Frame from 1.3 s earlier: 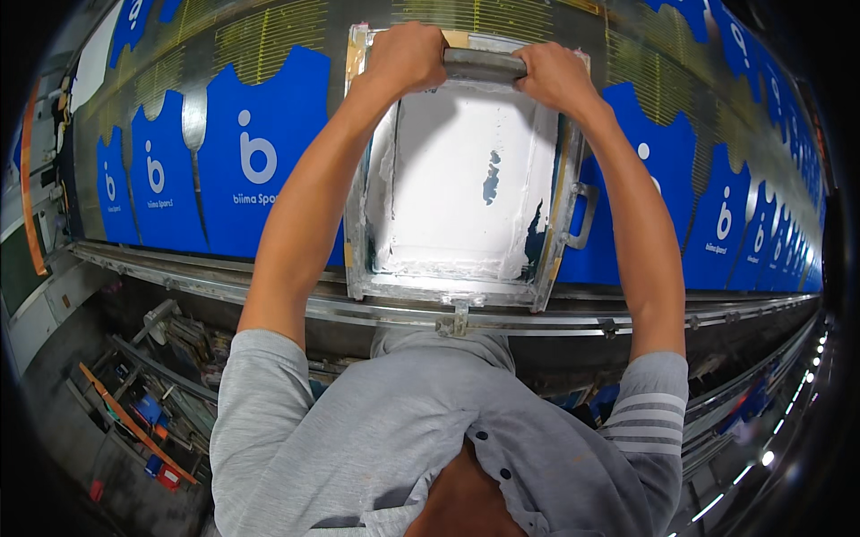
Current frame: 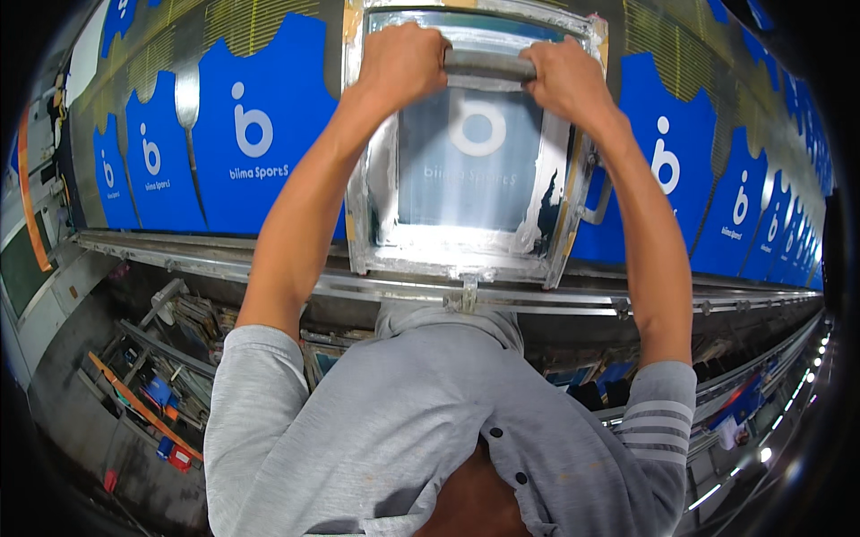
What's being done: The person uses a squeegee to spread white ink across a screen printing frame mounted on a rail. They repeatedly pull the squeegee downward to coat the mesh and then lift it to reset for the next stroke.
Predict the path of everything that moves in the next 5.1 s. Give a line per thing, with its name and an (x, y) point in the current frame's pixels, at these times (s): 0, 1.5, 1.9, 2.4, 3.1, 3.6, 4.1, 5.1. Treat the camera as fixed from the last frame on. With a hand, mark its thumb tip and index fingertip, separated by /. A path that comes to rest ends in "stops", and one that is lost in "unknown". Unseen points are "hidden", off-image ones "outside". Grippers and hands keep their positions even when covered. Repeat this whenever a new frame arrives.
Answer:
gray squeegee: (470, 64) (469, 106) (443, 245) (272, 223) (264, 226) (265, 78) (263, 103) (269, 42)
metal screen printing frame: (470, 148) (470, 148) (462, 136) (274, 134) (275, 139) (261, 141) stops
left hand: (424, 63)/(440, 53) (450, 107)/(469, 96) (423, 252)/(442, 233) (247, 228)/(264, 210) (252, 232)/(261, 218) (245, 87)/(256, 74) (235, 115)/(253, 98) (233, 57)/(251, 35)
right hand: (536, 78)/(524, 65) (604, 139)/(602, 140) (619, 122)/(614, 120) (393, 105)/(402, 106) (394, 91)/(398, 90) (303, 73)/(304, 68) (301, 99)/(301, 96) (307, 37)/(308, 26)

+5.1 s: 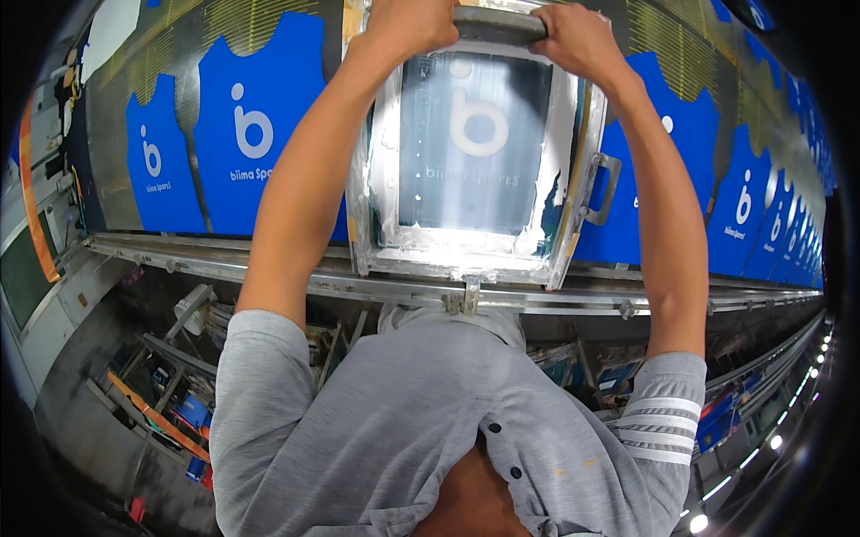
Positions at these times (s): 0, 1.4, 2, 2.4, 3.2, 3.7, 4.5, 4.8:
gray squeegee: (481, 26) (484, 26) (453, 253) (316, 227) (275, 223) (265, 126) (274, 230) (260, 145)
metal screen printing frame: (476, 142) (476, 142) (469, 149) (320, 136) (270, 142) (255, 147) stops
left hand: (425, 25)/(445, 7) (451, 13)/(470, 1) (439, 257)/(456, 239) (302, 237)/(315, 216) (255, 227)/(266, 211) (246, 139)/(255, 128) (244, 226)/(258, 214) (230, 160)/(242, 150)
right hand: (541, 42)/(535, 28) (611, 146)/(605, 150) (617, 128)/(610, 128) (466, 97)/(465, 97) (392, 99)/(396, 99) (288, 134)/(293, 111) (311, 228)/(302, 218) (302, 153)/(300, 140)

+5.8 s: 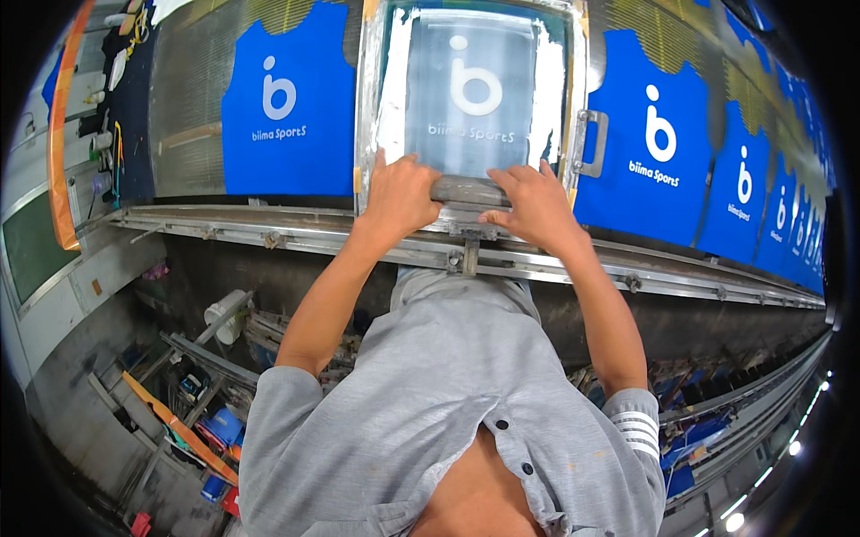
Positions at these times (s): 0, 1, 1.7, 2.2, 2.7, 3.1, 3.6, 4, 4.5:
gray squeegee: (461, 192) (475, 61) (365, 191) (283, 185) (286, 185) (281, 144) (295, 31) (284, 149) (287, 66)
metal screen printing frame: (470, 105) (470, 105) (380, 100) (290, 106) (301, 109) (291, 114) stops
left hand: (425, 191)/(432, 185) (456, 65)/(466, 57) (356, 198)/(363, 188) (265, 188)/(278, 177) (268, 191)/(281, 177) (267, 152)/(274, 148) (267, 44)/(279, 36) (262, 152)/(275, 145) (260, 75)/(273, 67)
right hand: (500, 203)/(502, 173) (598, 111)/(602, 116) (529, 81)/(528, 81) (396, 81)/(401, 83) (401, 77)/(407, 76) (315, 101)/(325, 87) (327, 27)/(327, 21) (317, 147)/(312, 141) (320, 63)/(319, 55)

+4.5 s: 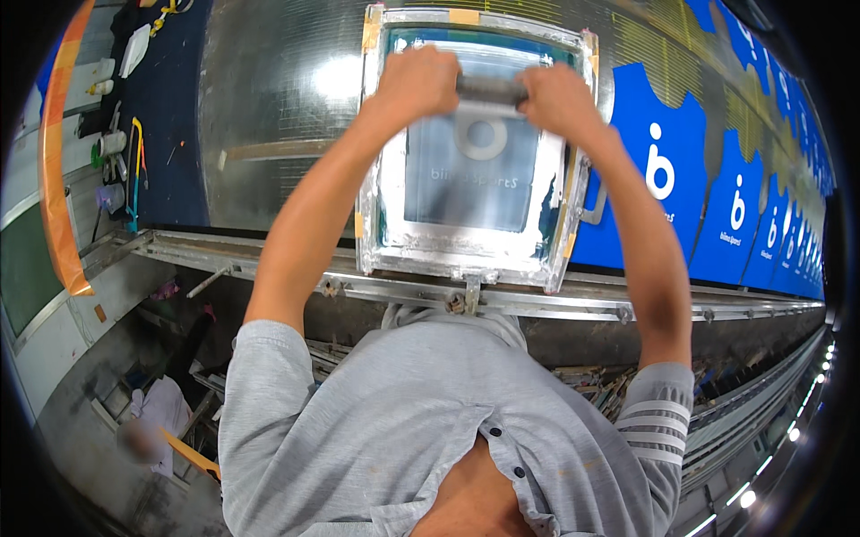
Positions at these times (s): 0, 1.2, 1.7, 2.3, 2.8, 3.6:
gray squeegee: (477, 90) (458, 290) (481, 211) (477, 119) (475, 81) (412, 223)
left hand: (438, 90)/(450, 84) (422, 293)/(442, 269) (459, 211)/(470, 201) (446, 132)/(454, 113) (456, 87)/(469, 79) (396, 253)/(397, 228)
right hand: (528, 103)/(520, 90) (500, 299)/(487, 277) (633, 193)/(644, 174) (593, 154)/(601, 144) (600, 153)/(609, 141) (573, 131)/(584, 123)

